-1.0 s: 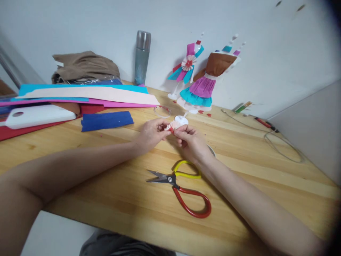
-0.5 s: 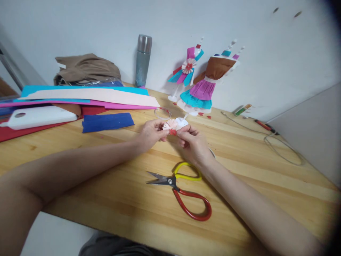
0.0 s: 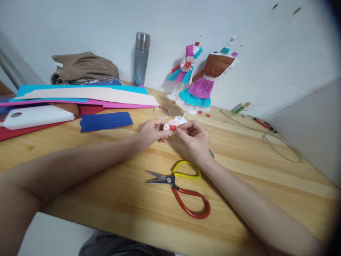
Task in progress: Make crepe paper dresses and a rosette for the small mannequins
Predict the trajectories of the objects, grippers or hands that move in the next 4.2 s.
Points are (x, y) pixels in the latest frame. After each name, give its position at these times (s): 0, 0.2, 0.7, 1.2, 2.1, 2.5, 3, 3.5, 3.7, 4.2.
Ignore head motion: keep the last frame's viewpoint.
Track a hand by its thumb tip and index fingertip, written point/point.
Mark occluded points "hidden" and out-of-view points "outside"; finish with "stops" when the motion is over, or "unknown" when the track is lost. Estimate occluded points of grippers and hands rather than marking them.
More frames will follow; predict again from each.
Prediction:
right hand: (175, 128)/(180, 131) (175, 128)/(179, 131) (175, 128)/(179, 132) (175, 130)/(178, 134) (174, 130)/(175, 132) stops

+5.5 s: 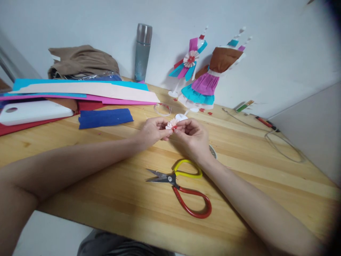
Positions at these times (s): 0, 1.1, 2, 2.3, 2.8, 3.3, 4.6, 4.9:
left hand: (175, 132)/(174, 129) (176, 129)/(173, 131) (174, 129)/(172, 133) (174, 129)/(175, 130) (175, 126)/(172, 133) (172, 131)/(170, 135) (175, 132)/(175, 134) (175, 135)/(175, 133)
right hand: (172, 130)/(177, 127) (173, 130)/(177, 127) (177, 131)/(172, 129) (176, 129)/(176, 124) (177, 131)/(173, 123) (175, 132)/(172, 121) (172, 131)/(176, 118) (173, 131)/(176, 119)

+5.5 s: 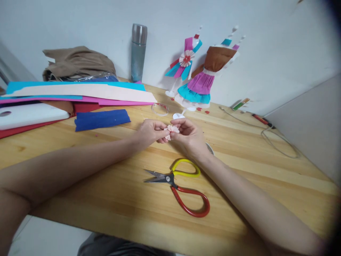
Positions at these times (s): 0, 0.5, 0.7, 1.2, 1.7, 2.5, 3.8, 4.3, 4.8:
pale pink pleated paper rosette with red center: (171, 132) (171, 130) (171, 127) (170, 128) (169, 126) (168, 129) (169, 129) (167, 125) (168, 125)
left hand: (170, 134)/(172, 135) (170, 129)/(171, 134) (168, 125)/(170, 131) (170, 120)/(169, 129) (169, 123)/(168, 127) (168, 128)/(168, 132) (170, 128)/(169, 132) (168, 125)/(167, 127) (168, 125)/(168, 127)
right hand: (169, 135)/(172, 124) (168, 132)/(173, 125) (171, 129)/(174, 123) (172, 129)/(174, 124) (174, 126)/(178, 127) (173, 131)/(172, 135) (171, 131)/(174, 134) (176, 126)/(176, 126) (171, 129)/(170, 129)

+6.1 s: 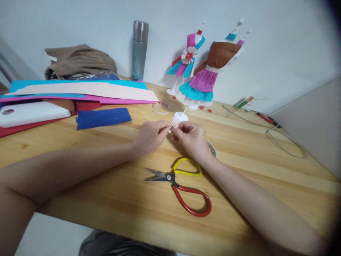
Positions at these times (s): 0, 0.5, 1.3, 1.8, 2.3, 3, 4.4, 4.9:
left hand: (168, 129)/(172, 133) (175, 128)/(169, 130) (170, 126)/(169, 127) (170, 125)/(167, 126) (168, 124)/(167, 126) (170, 124)/(167, 125) (171, 125)/(169, 127) (171, 126)/(169, 128)
right hand: (170, 127)/(174, 135) (171, 131)/(173, 135) (169, 129)/(174, 131) (171, 128)/(173, 131) (169, 131)/(169, 126) (178, 123)/(182, 123) (170, 127)/(174, 130) (170, 128)/(172, 131)

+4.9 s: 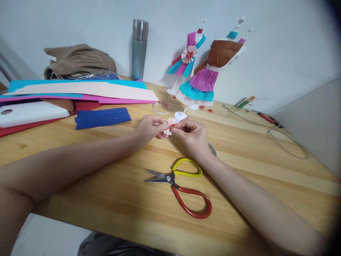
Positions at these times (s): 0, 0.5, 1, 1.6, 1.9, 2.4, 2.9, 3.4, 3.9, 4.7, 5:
right hand: (170, 128)/(172, 131) (170, 129)/(174, 133) (170, 128)/(174, 130) (173, 128)/(171, 131) (175, 128)/(172, 133) (173, 128)/(173, 133) (173, 127)/(174, 131) (180, 119)/(176, 123) (171, 125)/(175, 133) stops

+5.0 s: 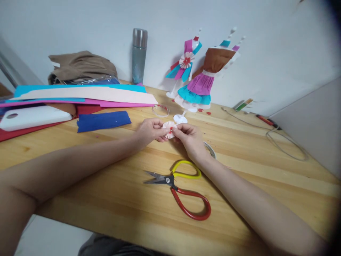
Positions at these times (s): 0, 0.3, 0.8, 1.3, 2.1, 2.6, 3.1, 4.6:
pale pink pleated paper rosette with red center: (169, 130) (169, 128) (168, 129) (170, 132) (170, 133) (171, 136) (169, 130) (168, 137)
left hand: (174, 131)/(168, 131) (172, 127)/(167, 128) (172, 133)/(167, 130) (173, 136)/(168, 133) (172, 136)/(169, 134) (173, 138)/(170, 135) (173, 134)/(169, 131) (173, 142)/(169, 139)
right hand: (170, 128)/(173, 136) (167, 132)/(170, 130) (169, 130)/(173, 129) (174, 127)/(178, 133) (178, 131)/(180, 133) (173, 133)/(176, 133) (174, 134)/(175, 125) (171, 133)/(173, 136)

